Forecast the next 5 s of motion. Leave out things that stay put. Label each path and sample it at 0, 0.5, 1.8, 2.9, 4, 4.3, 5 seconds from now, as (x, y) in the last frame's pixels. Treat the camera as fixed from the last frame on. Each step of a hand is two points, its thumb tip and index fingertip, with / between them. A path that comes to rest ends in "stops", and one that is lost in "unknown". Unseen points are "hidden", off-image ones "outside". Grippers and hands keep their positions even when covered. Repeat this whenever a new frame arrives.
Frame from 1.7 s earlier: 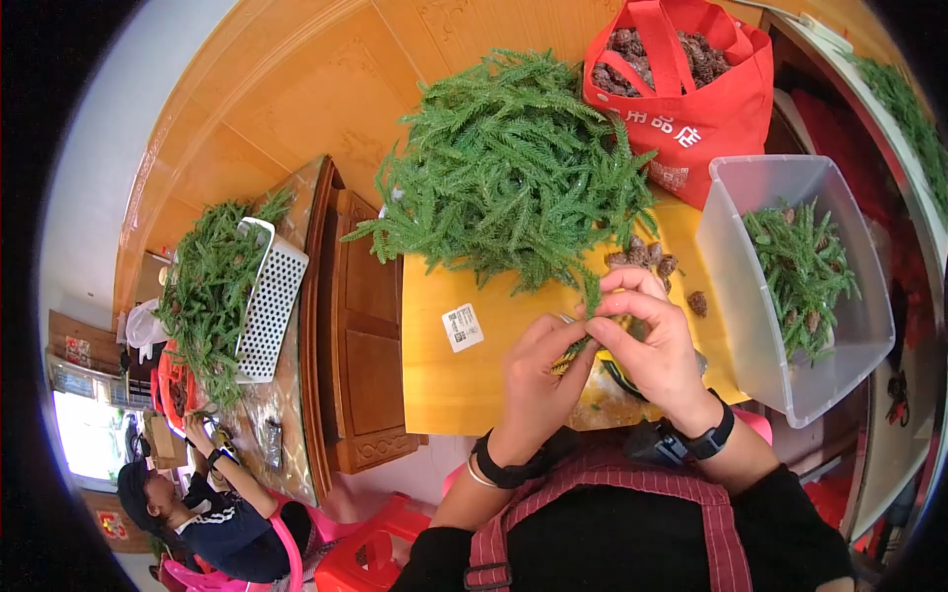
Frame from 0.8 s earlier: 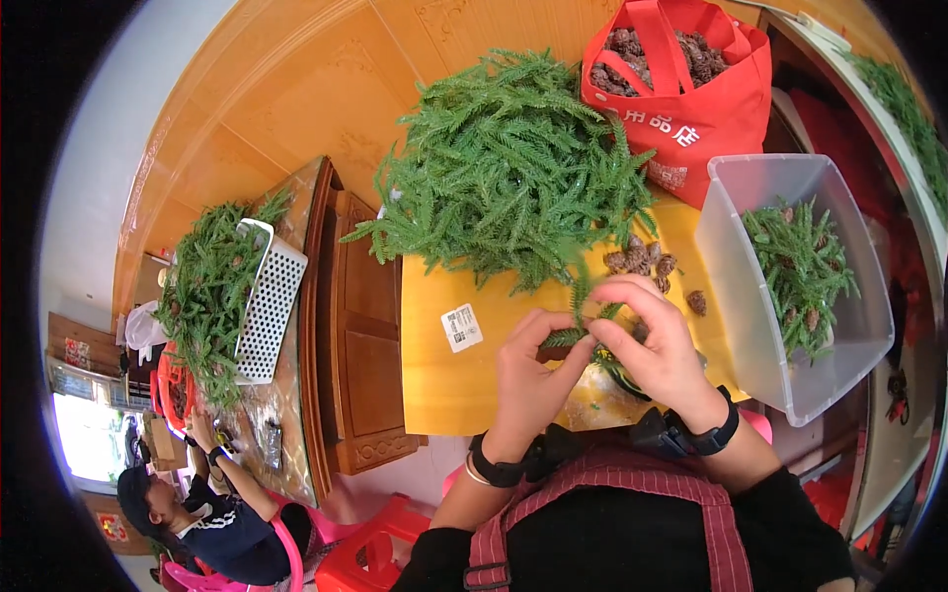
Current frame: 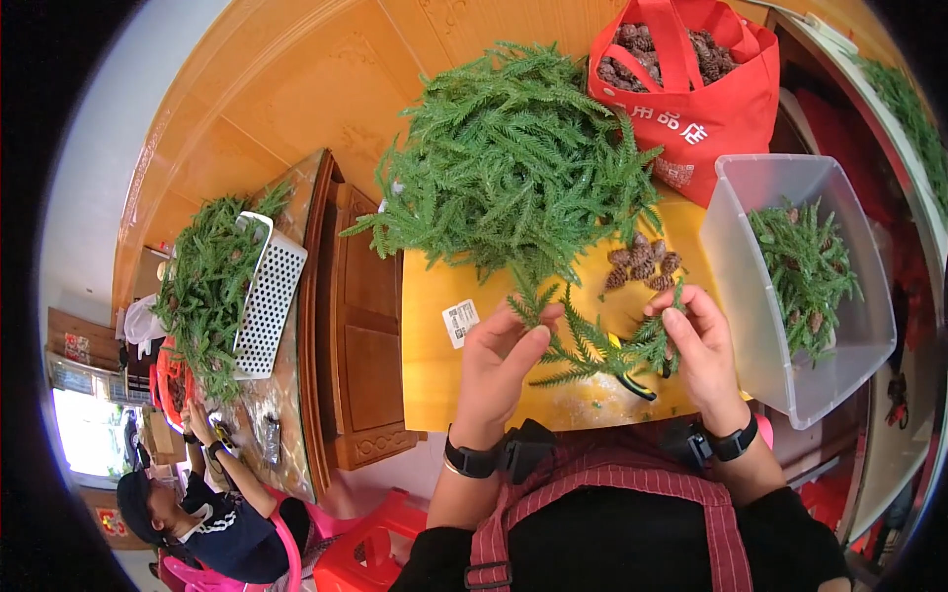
green artificial pine sprig: (595, 352) (583, 339) (593, 344) (598, 352) (608, 356) (616, 356) (622, 365)
left hand: (540, 334)/(546, 307) (497, 341)/(512, 327) (540, 344)/(538, 338) (556, 340)/(557, 340) (606, 374)/(594, 351) (598, 359)/(591, 339) (603, 361)/(600, 350)
right hand: (667, 311)/(659, 303) (682, 297)/(671, 289) (671, 295)/(681, 286) (645, 333)/(658, 319) (614, 364)/(603, 328) (623, 353)/(612, 320) (628, 367)/(605, 327)

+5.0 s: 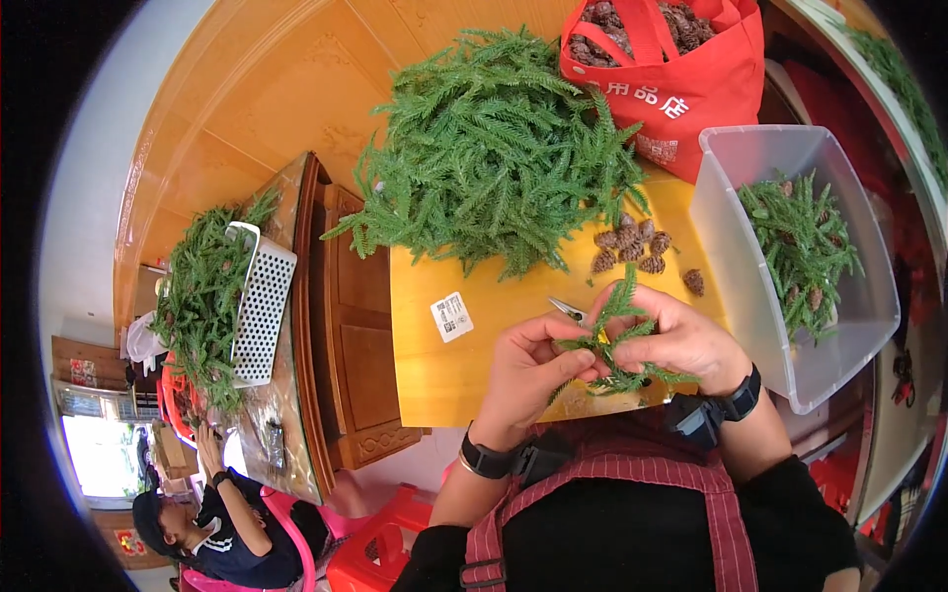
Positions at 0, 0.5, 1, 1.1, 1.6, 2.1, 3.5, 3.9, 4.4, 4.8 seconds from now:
green artificial pine sprig: (609, 352) (599, 327) (602, 323) (602, 321) (600, 320) (604, 320) (605, 363) (610, 366) (602, 363) (594, 353)
left hand: (589, 349)/(585, 337) (577, 329)/(575, 327) (583, 324)/(578, 319) (581, 325)/(577, 320) (579, 326)/(578, 320) (586, 327)/(586, 322) (587, 340)/(587, 333) (598, 352)/(593, 344) (589, 354)/(586, 349) (577, 343)/(575, 339)
right hand: (614, 354)/(589, 314) (594, 346)/(588, 318) (599, 330)/(590, 308) (599, 329)/(589, 306) (604, 322)/(596, 296) (603, 326)/(595, 300) (609, 365)/(615, 349) (606, 377)/(614, 363) (603, 370)/(621, 350) (600, 350)/(622, 342)

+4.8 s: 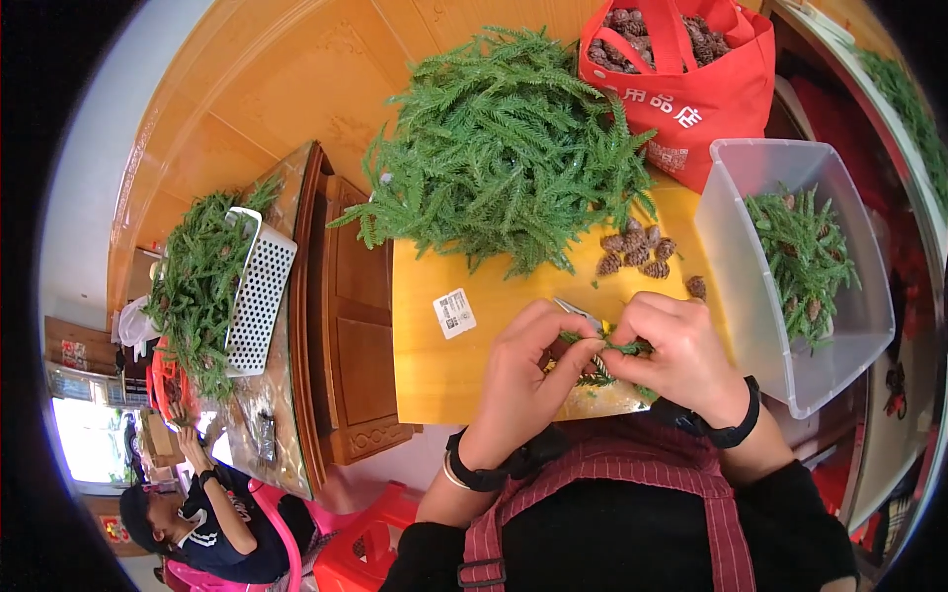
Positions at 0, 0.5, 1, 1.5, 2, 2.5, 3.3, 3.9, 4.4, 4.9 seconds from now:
green artificial pine sprig: (604, 354) (602, 320) (607, 324) (621, 331) (615, 330) (612, 338) (608, 334) (611, 325) (607, 338) (618, 342)
right hand: (610, 350)/(633, 344) (611, 325)/(634, 309) (613, 333)/(609, 328) (615, 334)/(620, 323) (624, 319)/(609, 312) (613, 360)/(608, 340) (612, 349)/(610, 333) (617, 332)/(631, 314) (619, 344)/(618, 339) (640, 341)/(637, 322)

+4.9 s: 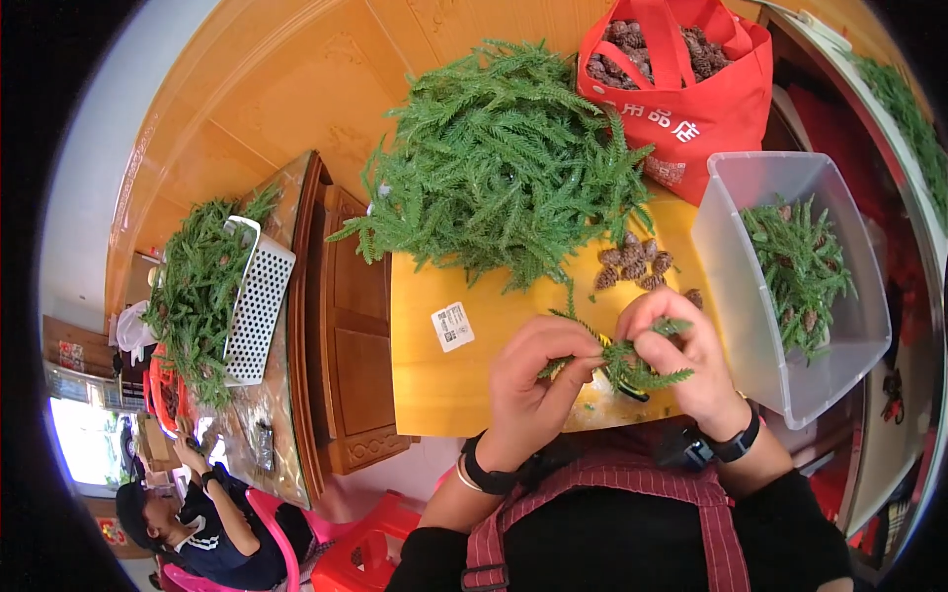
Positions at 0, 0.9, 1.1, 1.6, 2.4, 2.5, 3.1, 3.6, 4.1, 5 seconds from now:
green artificial pine sprig: (615, 358) (622, 372) (613, 366) (593, 341) (608, 348) (607, 350) (607, 353) (618, 354) (622, 348) (623, 347)
left hand: (594, 355)/(587, 345) (606, 371)/(601, 366) (601, 365)/(593, 360) (580, 351)/(576, 330) (591, 376)/(594, 372) (592, 378)/(596, 373) unknown
right hand: (636, 357)/(634, 338) (625, 393)/(627, 372) (623, 378)/(629, 362) (610, 340)/(623, 320) (618, 369)/(614, 352) (617, 369)/(612, 353) (611, 380)/(607, 357) (622, 364)/(611, 348) (622, 364)/(620, 345) (634, 347)/(632, 337)

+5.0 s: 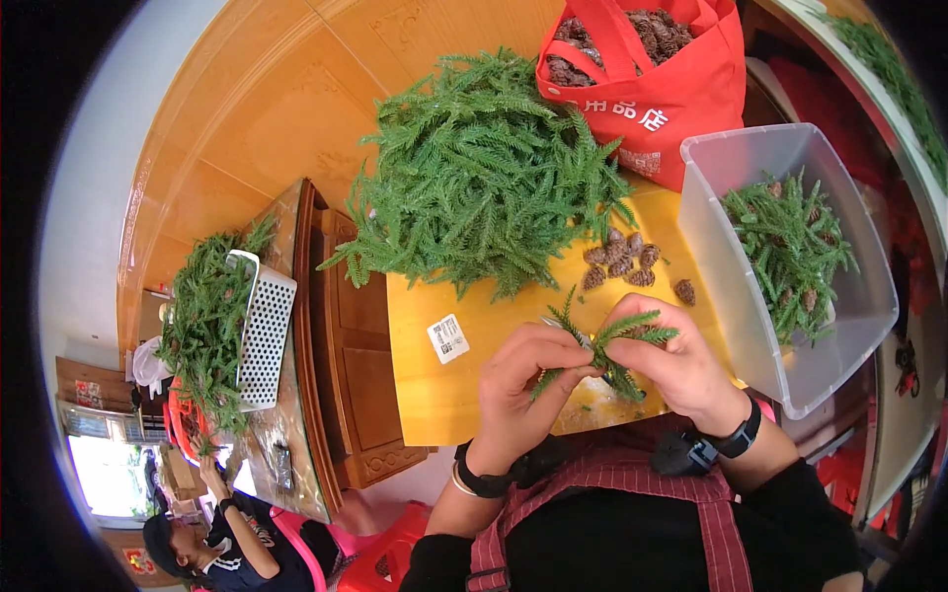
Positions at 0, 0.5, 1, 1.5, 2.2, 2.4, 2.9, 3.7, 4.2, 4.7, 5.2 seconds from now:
green artificial pine sprig: (600, 349) (600, 347) (602, 348) (608, 357) (603, 369) (574, 341) (520, 337) (519, 331) (477, 295) (501, 291) (515, 302)
yellow and black needle-nose pliers: (595, 352) (595, 352) (595, 352) (595, 352) (595, 352) (595, 352) (595, 352) (598, 358) (637, 396) (632, 372) (593, 376)
left hand: (587, 368)/(580, 361) (587, 367)/(582, 357) (585, 366)/(583, 358) (589, 361)/(588, 352) (592, 364)/(588, 352) (560, 359)/(556, 348) (506, 369)/(506, 353) (517, 346)/(505, 327) (465, 309)/(448, 289) (494, 309)/(486, 287) (500, 327)/(503, 299)
right hand: (609, 349)/(608, 339) (605, 350)/(604, 336) (605, 369)/(605, 344) (609, 357)/(607, 344) (618, 362)/(607, 354) (628, 339)/(627, 294) (623, 387)/(627, 346) (636, 383)/(630, 371) (704, 431)/(631, 394) (647, 423)/(642, 416) (628, 427)/(614, 424)

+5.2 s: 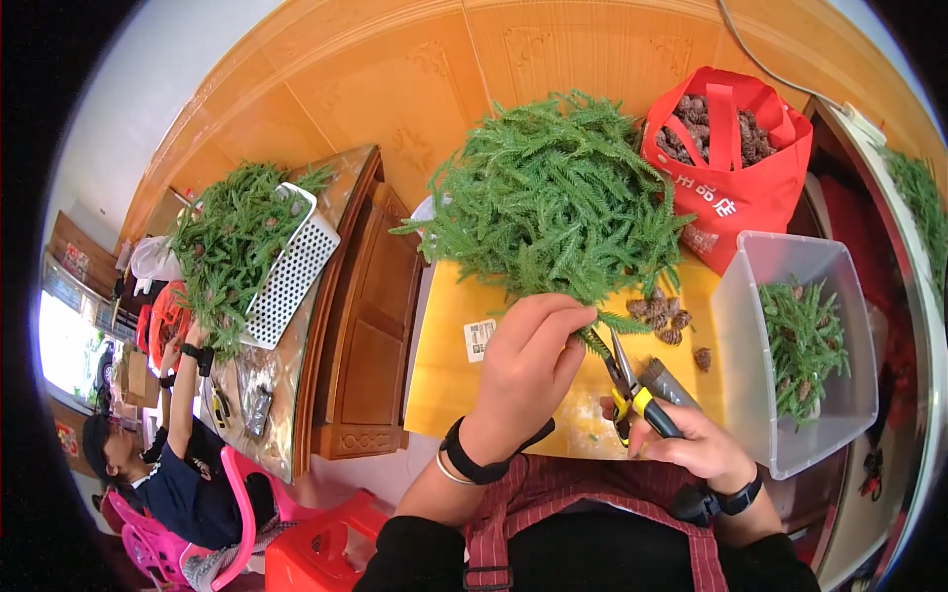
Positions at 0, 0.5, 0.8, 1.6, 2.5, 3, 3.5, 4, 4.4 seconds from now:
green artificial pine sprig: (592, 318) (599, 320) (603, 321) (598, 319) (614, 316) (604, 318) (610, 326) stops
left hand: (569, 337)/(587, 312) (574, 341)/(594, 320) (579, 340)/(598, 319) (589, 325)/(592, 309) (598, 330)/(604, 316) (602, 327)/(602, 312) (596, 319)/(593, 305) stops
right hand: (645, 453)/(633, 449) (648, 444)/(636, 445) (647, 447)/(635, 446) (645, 433)/(632, 434) (642, 450)/(628, 440) (638, 444)/(625, 438) (644, 438)/(626, 435) (646, 448)/(631, 440) (638, 436)/(626, 430)

